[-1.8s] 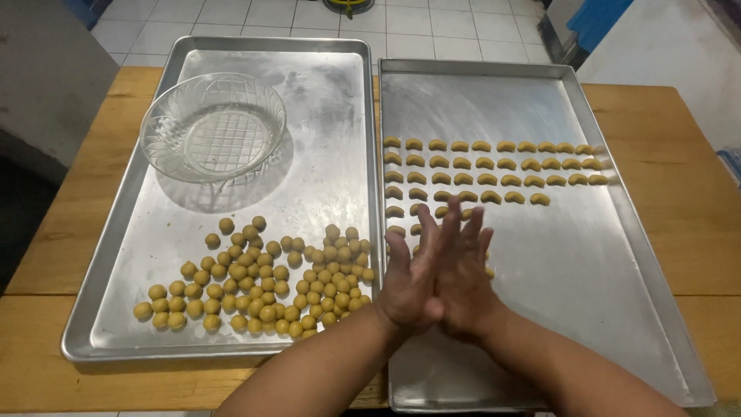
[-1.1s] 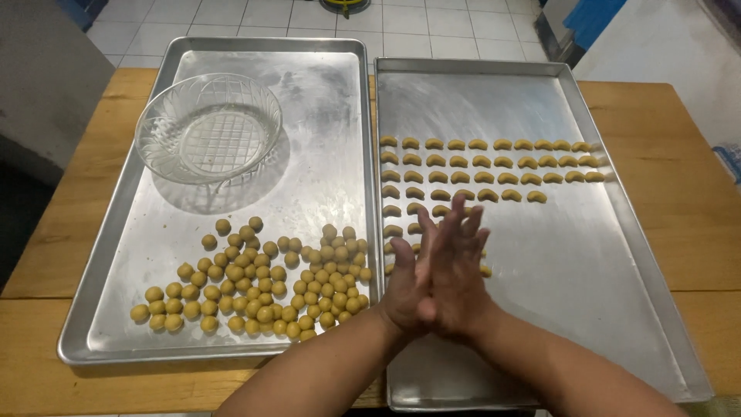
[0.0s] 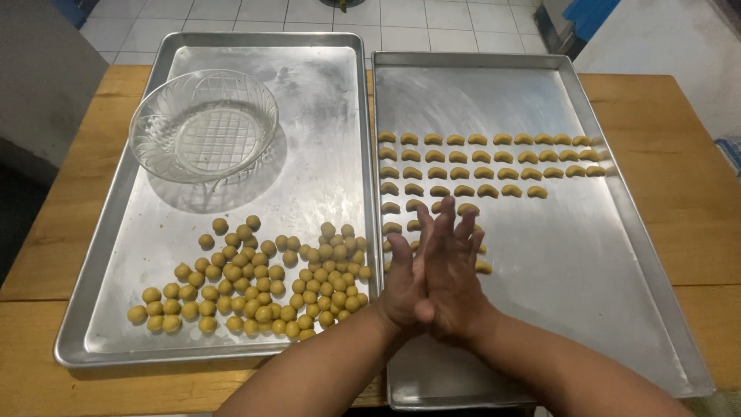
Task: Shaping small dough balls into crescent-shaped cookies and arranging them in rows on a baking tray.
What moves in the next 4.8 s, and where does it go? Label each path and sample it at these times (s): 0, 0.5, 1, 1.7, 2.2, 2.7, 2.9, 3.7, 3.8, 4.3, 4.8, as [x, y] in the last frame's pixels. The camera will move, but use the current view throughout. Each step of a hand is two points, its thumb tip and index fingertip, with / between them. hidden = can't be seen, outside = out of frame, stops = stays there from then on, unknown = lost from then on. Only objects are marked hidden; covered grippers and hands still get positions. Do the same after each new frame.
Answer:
yellow dough piece: hidden hidden [426, 263] [496, 284] [621, 208] [606, 186] [604, 185] [610, 186] [612, 186] [605, 187] [597, 189]
left hand: [390, 240]/[449, 202] [384, 222]/[445, 195] [357, 217]/[422, 195] [478, 234]/[483, 231] [574, 230]/[562, 226] [576, 258]/[572, 244] [574, 255]/[569, 242] [571, 250]/[570, 241] [571, 249]/[570, 239] [454, 210]/[452, 189] [279, 203]/[283, 189]
right hand: [416, 304]/[446, 201] [417, 300]/[442, 205] [428, 282]/[435, 238] [487, 287]/[480, 274] [610, 209]/[613, 204] [603, 184]/[603, 185] [598, 184]/[602, 183] [609, 188]/[607, 184] [617, 186]/[615, 179] [550, 202]/[551, 183] [364, 241]/[358, 221]

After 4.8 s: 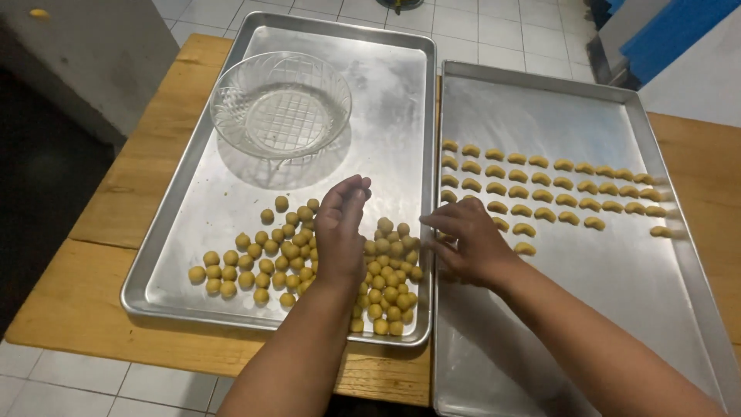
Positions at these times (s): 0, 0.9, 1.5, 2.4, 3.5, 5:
left hand: [359, 193]/[360, 180] [395, 207]/[454, 208] [439, 219]/[493, 239] [421, 228]/[507, 243] [439, 243]/[488, 218] [435, 246]/[488, 224]
right hand: [424, 243]/[420, 224] [444, 275]/[423, 202] [455, 347]/[480, 246] [447, 336]/[481, 237] [502, 272]/[544, 200] [485, 272]/[527, 201]

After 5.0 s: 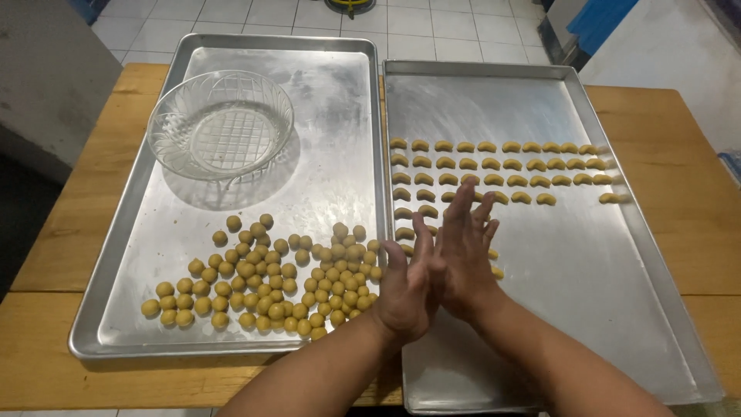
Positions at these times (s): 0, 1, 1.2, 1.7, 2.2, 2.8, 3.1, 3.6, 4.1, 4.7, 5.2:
yellow dough piece: hidden [426, 281] [424, 278] [487, 298] [560, 280] [589, 197] [583, 201] [581, 201] [595, 199] stops
left hand: [381, 244]/[434, 215] [363, 231]/[439, 207] [362, 233]/[423, 209] [501, 236]/[478, 204] [570, 233]/[541, 220] [568, 267]/[563, 251] [569, 266]/[557, 251] [565, 264]/[551, 246] [563, 260]/[548, 240] [419, 221]/[415, 200] [319, 214]/[320, 196]
right hand: [429, 263]/[464, 188] [471, 249]/[435, 213] [427, 302]/[427, 270] [485, 311]/[476, 290] [552, 278]/[547, 266] [591, 196]/[589, 192] [583, 200]/[584, 196] [584, 203]/[584, 196] [593, 197]/[595, 188] [486, 247]/[485, 231] [388, 241]/[382, 226]

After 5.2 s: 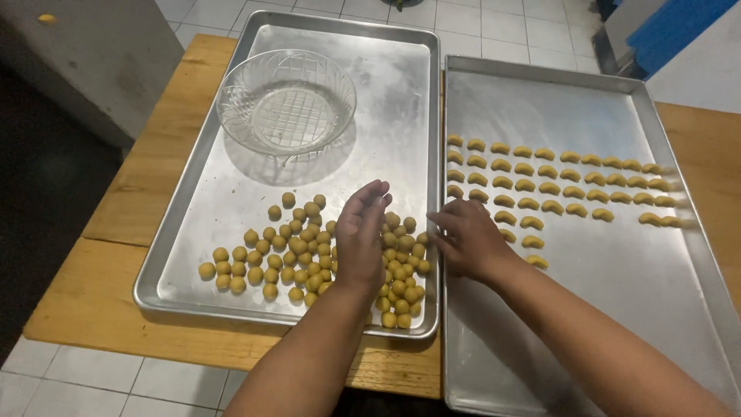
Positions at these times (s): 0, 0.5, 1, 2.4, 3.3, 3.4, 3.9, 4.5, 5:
left hand: [381, 201]/[379, 183] [377, 198]/[378, 185] [409, 209]/[457, 218] [469, 321]/[511, 204] [448, 213]/[534, 224] [442, 206]/[529, 219] [456, 209]/[532, 194] [458, 226]/[539, 212] [448, 233]/[507, 211]
right hand: [434, 237]/[429, 221] [418, 228]/[415, 222] [461, 247]/[448, 199] [464, 299]/[497, 206] [449, 299]/[470, 210] [461, 308]/[474, 214] [481, 302]/[499, 206] [502, 284]/[533, 198] [487, 298]/[520, 205]

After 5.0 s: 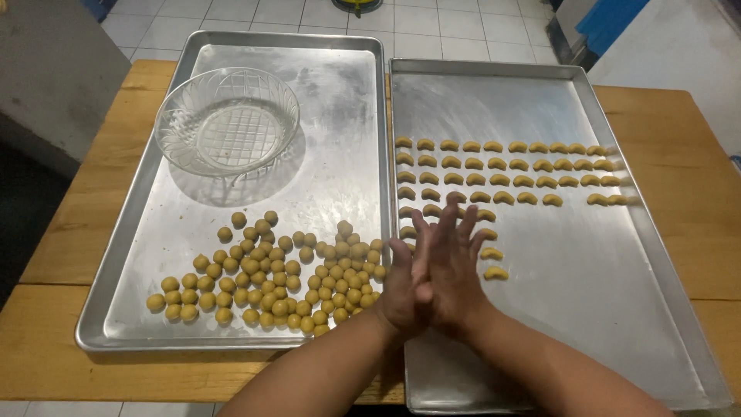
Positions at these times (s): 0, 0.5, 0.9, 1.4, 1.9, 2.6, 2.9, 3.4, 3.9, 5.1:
yellow dough piece: hidden hidden hidden [430, 277] [473, 288] [582, 245] [597, 197] [573, 202] stops
left hand: [387, 239]/[440, 211] [387, 247]/[446, 200] [385, 228]/[454, 201] [367, 229]/[438, 209] [414, 234]/[464, 215] [538, 230]/[534, 220] [559, 243]/[548, 237] [550, 237]/[542, 236] [548, 236]/[540, 235] [541, 232]/[539, 233]
right hand: [421, 300]/[449, 204] [414, 318]/[439, 217] [428, 263]/[463, 191] [497, 233]/[461, 176] [467, 301]/[466, 284] [570, 249]/[570, 245] [588, 201]/[594, 197] [567, 205]/[573, 200] [615, 197]/[608, 185] [611, 206]/[614, 203]

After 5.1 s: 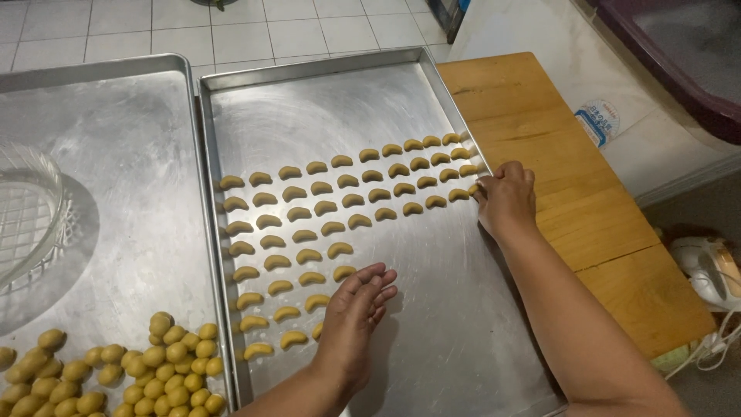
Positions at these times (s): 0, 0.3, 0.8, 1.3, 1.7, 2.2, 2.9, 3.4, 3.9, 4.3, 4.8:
yellow dough piece: [475, 189] hidden hidden hidden [467, 202] stops
left hand: [376, 275]/[386, 266] [378, 276]/[387, 266] [376, 277]/[384, 265] [280, 272]/[293, 248] [111, 321]/[136, 287] [17, 343]/[53, 306] [117, 338]/[185, 287] [116, 323]/[221, 317] [70, 379]/[204, 306] [111, 360]/[242, 286] [139, 363]/[257, 287]
right hand: [477, 193]/[480, 187] [472, 204]/[464, 184] [465, 201]/[459, 188] [439, 235]/[436, 215] [328, 307]/[322, 284] [174, 333]/[150, 303] outside/[141, 394] outside/[131, 373] [227, 345]/[261, 251] [227, 357]/[251, 275] [233, 367]/[263, 255]

